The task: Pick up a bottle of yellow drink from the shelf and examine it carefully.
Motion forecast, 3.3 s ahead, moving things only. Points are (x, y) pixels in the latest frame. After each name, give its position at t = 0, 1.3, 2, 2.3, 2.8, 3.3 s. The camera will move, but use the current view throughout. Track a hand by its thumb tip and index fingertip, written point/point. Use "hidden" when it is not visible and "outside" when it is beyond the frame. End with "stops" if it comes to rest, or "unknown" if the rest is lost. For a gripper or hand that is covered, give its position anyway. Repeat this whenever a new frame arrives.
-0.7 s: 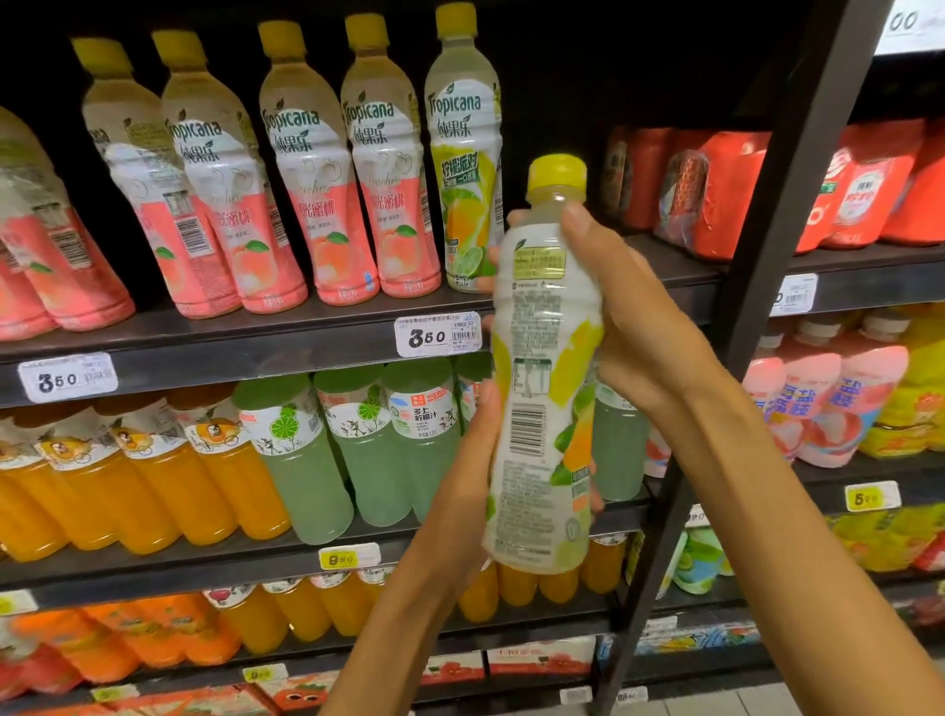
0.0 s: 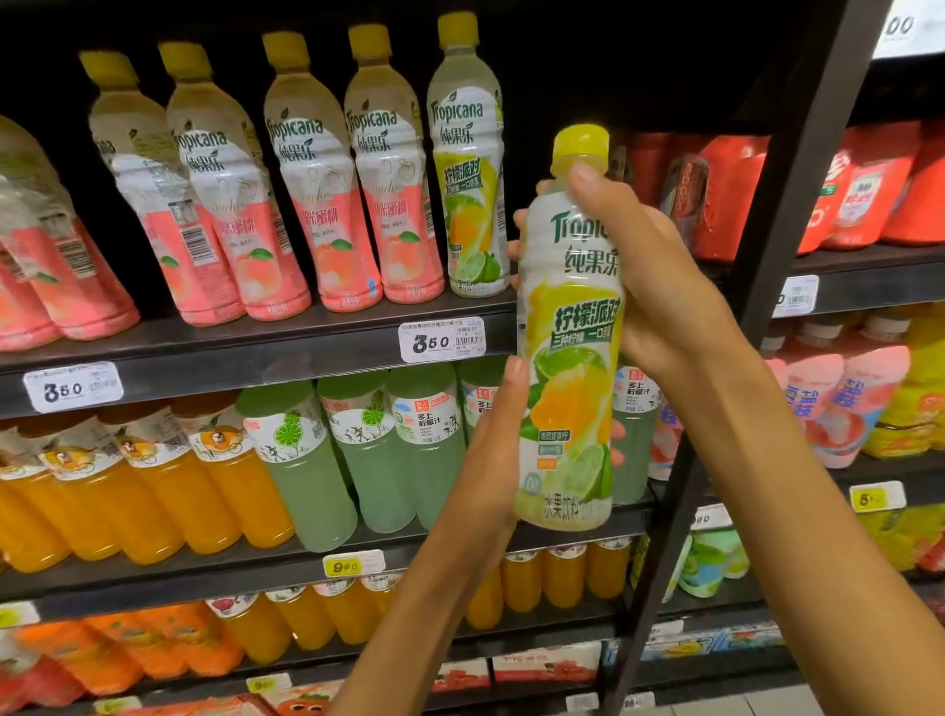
Tropicana lemon drink bottle with yellow cap: (570, 337) (578, 158) (552, 158) (552, 159) (542, 160) (543, 159)
left hand: (536, 360)/(598, 385) (583, 246)/(529, 196) (530, 236)/(507, 200) (419, 236)/(358, 204) (431, 248)/(364, 209) (429, 254)/(368, 209)
right hand: (558, 182)/(530, 211) (579, 67)/(578, 64) (550, 94)/(553, 102) (520, 160)/(557, 131) (523, 179)/(551, 145) (531, 196)/(546, 170)

